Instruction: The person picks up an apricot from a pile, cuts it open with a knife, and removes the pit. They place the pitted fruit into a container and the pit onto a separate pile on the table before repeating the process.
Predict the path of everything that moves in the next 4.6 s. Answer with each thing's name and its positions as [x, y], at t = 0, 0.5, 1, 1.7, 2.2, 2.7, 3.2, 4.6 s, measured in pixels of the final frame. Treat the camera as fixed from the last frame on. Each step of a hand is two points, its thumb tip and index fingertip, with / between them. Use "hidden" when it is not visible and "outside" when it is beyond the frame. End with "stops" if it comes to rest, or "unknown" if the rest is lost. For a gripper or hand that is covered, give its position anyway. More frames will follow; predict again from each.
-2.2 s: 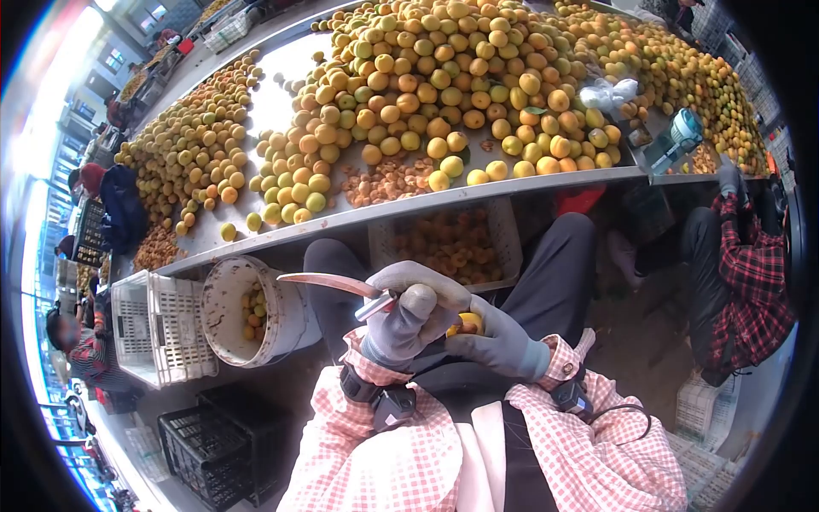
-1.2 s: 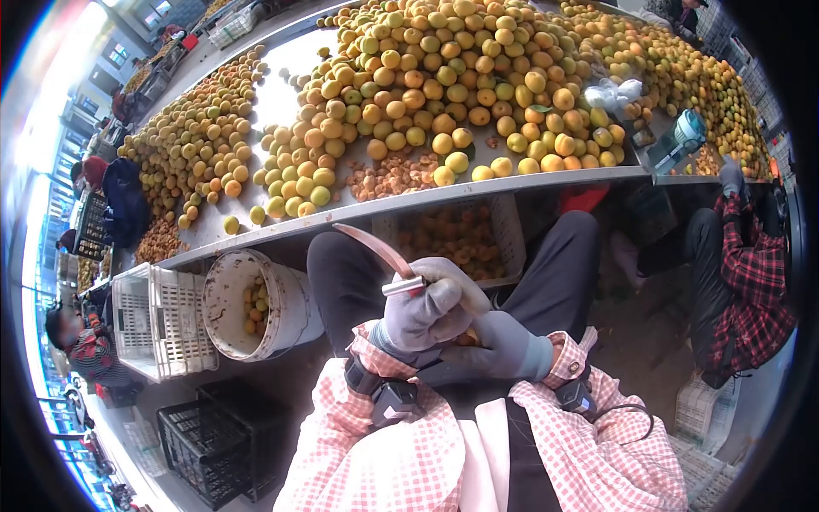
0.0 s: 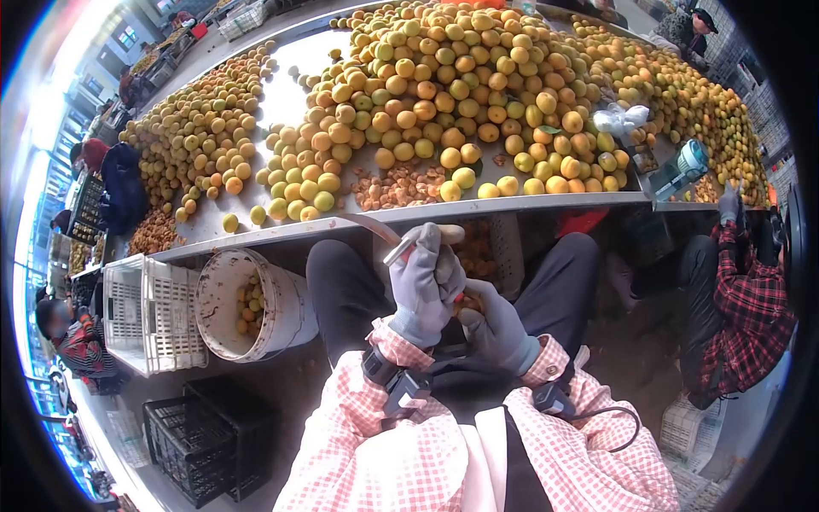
red-handled curved knife: [398, 246] [387, 238] [347, 247] [374, 252] [396, 251] [448, 295] [459, 299] [432, 318]
yellow apricot: [470, 152] [470, 152] [470, 152] [468, 146] [464, 156] [477, 274] [517, 302] [457, 296]
left hand: [426, 229]/[457, 237] [415, 218]/[450, 221] [364, 232]/[393, 233] [393, 247]/[409, 256] [419, 249]/[426, 256] [465, 307]/[462, 282] [463, 305]/[465, 280] [438, 337]/[433, 317]
right hand: [459, 309]/[454, 292] [458, 304]/[453, 285] [491, 254]/[482, 254] [471, 159]/[471, 144] [458, 175]/[468, 156] [453, 280]/[449, 267] [491, 326]/[496, 282] [447, 314]/[446, 270]

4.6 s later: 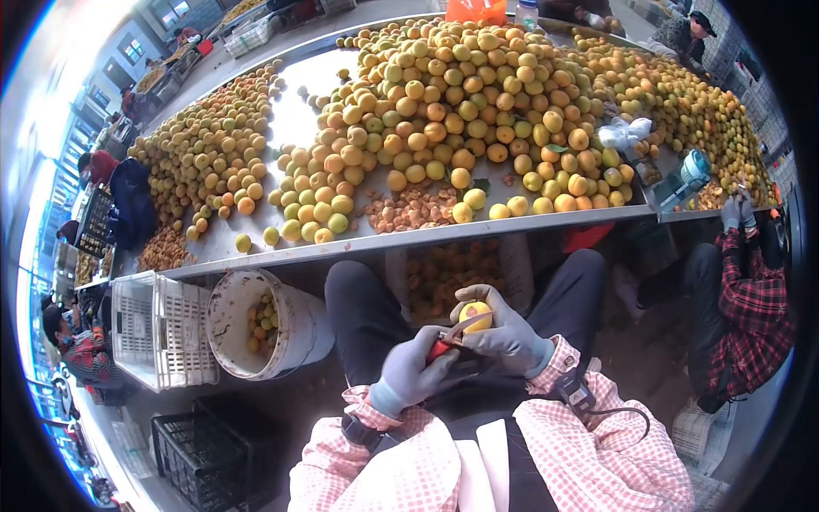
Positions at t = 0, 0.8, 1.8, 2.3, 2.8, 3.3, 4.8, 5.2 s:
red-handled curved knife: [449, 338] [397, 345] [394, 318] [402, 313] [459, 312] [472, 343] [475, 345] [478, 357]
yellow apricot: [475, 317] [397, 349] [453, 331] [473, 368] [519, 326] [520, 340] [550, 329] [549, 343]
left hand: [456, 355]/[450, 337] [386, 341]/[377, 329] [409, 336]/[401, 328] [420, 325]/[440, 317] [467, 331]/[457, 310] [477, 360]/[472, 338] [481, 348]/[484, 322] [468, 360]/[479, 332]
right hand: [465, 334]/[462, 292] [421, 353]/[418, 327] [455, 343]/[449, 301] [458, 389]/[450, 350] [485, 343]/[482, 305] [481, 366]/[488, 327] [520, 350]/[523, 307] [516, 367]/[512, 329]

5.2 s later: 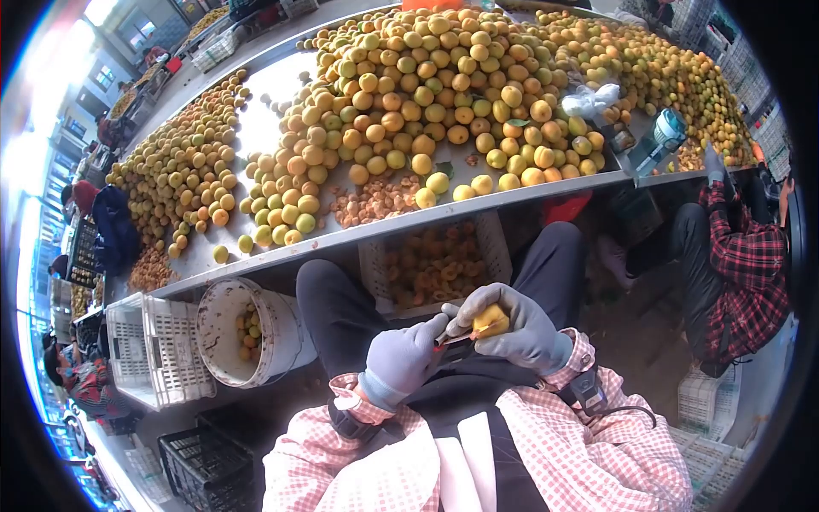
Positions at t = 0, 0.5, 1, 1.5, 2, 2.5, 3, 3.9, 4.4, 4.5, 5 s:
red-handled curved knife: [447, 342] [451, 317] [437, 300] [442, 295] [426, 295] [445, 292] [466, 302] [460, 284] [425, 265] [412, 254] [401, 257]
yellow apricot: [490, 321] [482, 290] [467, 281] [465, 274] [463, 269] [470, 302] [466, 314] [460, 286] [456, 270] [441, 266] [425, 269]
left hand: [438, 346]/[444, 316] [459, 330]/[449, 320] [439, 312]/[427, 305] [438, 306]/[428, 300] [425, 309]/[419, 298] [478, 330]/[452, 263] [479, 328]/[472, 268] [488, 298]/[476, 251] [444, 259]/[463, 250] [424, 249]/[453, 243] [411, 252]/[439, 249]
right hand: [481, 350]/[471, 310] [484, 303]/[467, 271] [480, 281]/[461, 255] [480, 276]/[455, 254] [480, 262]/[461, 254] [473, 277]/[453, 284] [463, 285]/[448, 287] [473, 262]/[469, 258] [481, 242]/[468, 253] [498, 225]/[477, 246] [477, 239]/[467, 246]

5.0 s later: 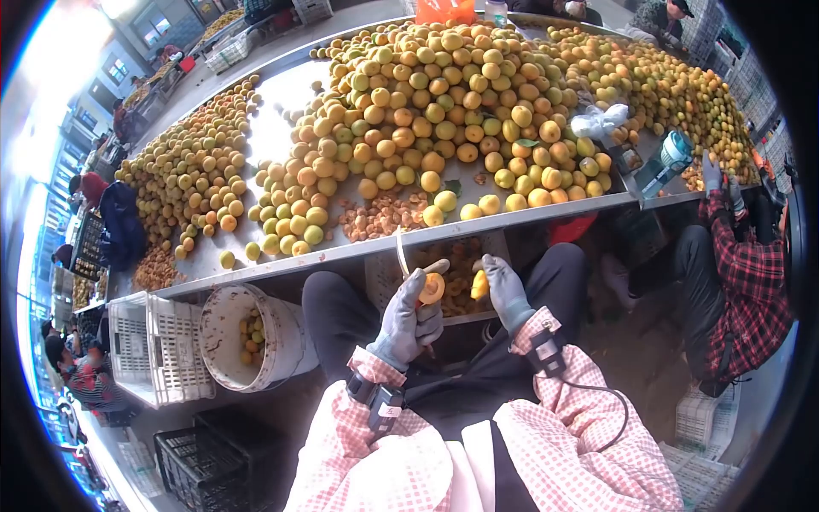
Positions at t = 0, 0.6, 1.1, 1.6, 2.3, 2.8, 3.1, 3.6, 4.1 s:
red-handled curved knife: [407, 275] [417, 279] [406, 295] [387, 290] [382, 288] [387, 300] [411, 296] [396, 304] [413, 293]
yellow apricot: [430, 288] [479, 316] [451, 370] [448, 362] [444, 363] [444, 366] [445, 361] [445, 359] [443, 355]
left hand: [417, 271]/[445, 268] [435, 281]/[441, 274] [407, 298]/[453, 301] [369, 286]/[417, 270] [357, 287]/[409, 276] [357, 304]/[417, 307] [378, 296]/[433, 297] [356, 312]/[425, 309] [383, 296]/[438, 289]
right hand: [482, 258]/[472, 265] [479, 295]/[469, 304] [446, 365]/[430, 358] [437, 367]/[433, 349] [429, 372]/[428, 354] [433, 369]/[426, 357] [432, 371]/[427, 355] [428, 373]/[423, 342] [431, 373]/[423, 342]

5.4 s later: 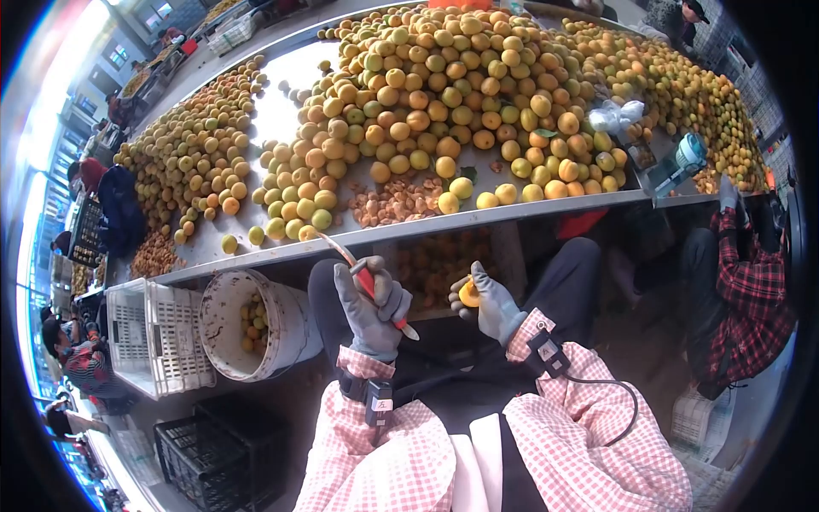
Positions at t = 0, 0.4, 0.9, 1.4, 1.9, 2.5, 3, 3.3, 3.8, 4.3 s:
red-handled curved knife: [358, 269] [367, 268] [376, 271] [410, 291] [427, 290] [458, 321] [455, 318] [466, 332] [468, 332] [473, 324]
orange-yellow apricot: [448, 147] [448, 147] [448, 147] [449, 154] [459, 308] [479, 333] [494, 338] [492, 341] [493, 339] [495, 330]
left hand: [336, 266]/[381, 265] [347, 264]/[387, 268] [359, 263]/[390, 269] [406, 260]/[423, 268] [439, 298]/[414, 293] [453, 336]/[448, 316] [464, 343]/[456, 323] [464, 350]/[460, 324] [471, 347]/[465, 325] [484, 358]/[476, 324]
right hand: [478, 260]/[457, 289] [483, 262]/[482, 274] [422, 169]/[425, 144] [448, 154]/[455, 141] [445, 286]/[437, 272] [454, 347]/[459, 317] [478, 360]/[478, 320] [472, 361]/[473, 332] [470, 356]/[471, 332] [475, 347]/[484, 316]

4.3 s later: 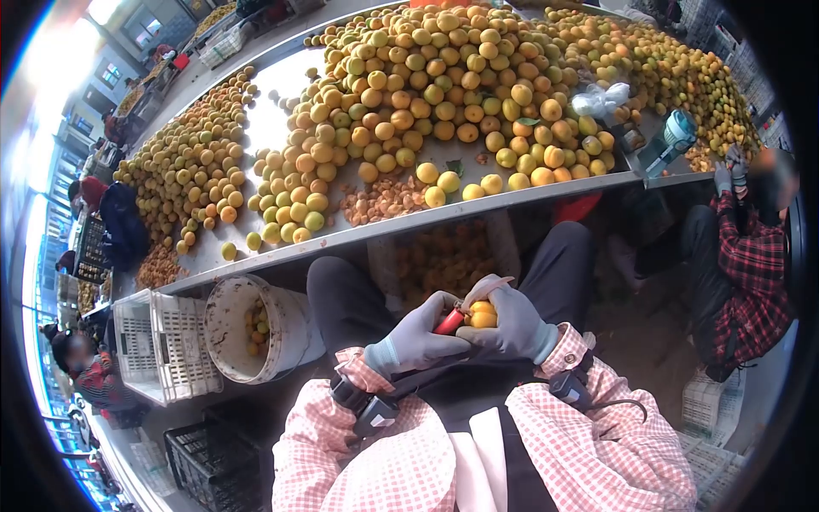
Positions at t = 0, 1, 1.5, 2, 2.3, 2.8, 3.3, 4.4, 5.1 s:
red-handled curved knife: [459, 312] [454, 328] [454, 307] [460, 312] [467, 304] [469, 297] [459, 291] [461, 295] [428, 289]
orange-yellow apricot: [481, 316] [500, 302] [487, 292] [487, 294] [494, 288] [487, 276] [476, 272] [486, 274] [509, 262]
left hand: [472, 345]/[463, 312] [465, 343]/[455, 321] [454, 321]/[440, 311] [470, 330]/[457, 315] [475, 327]/[461, 309] [477, 322]/[472, 306] [468, 310]/[459, 299] [461, 309]/[450, 299] [445, 308]/[443, 296]
right hand: [462, 335]/[470, 303] [485, 331]/[487, 281] [482, 312]/[479, 268] [506, 297]/[477, 265] [511, 293]/[479, 263] [513, 270]/[474, 256] [488, 278]/[474, 249] [499, 268]/[484, 264] [537, 243]/[506, 252]

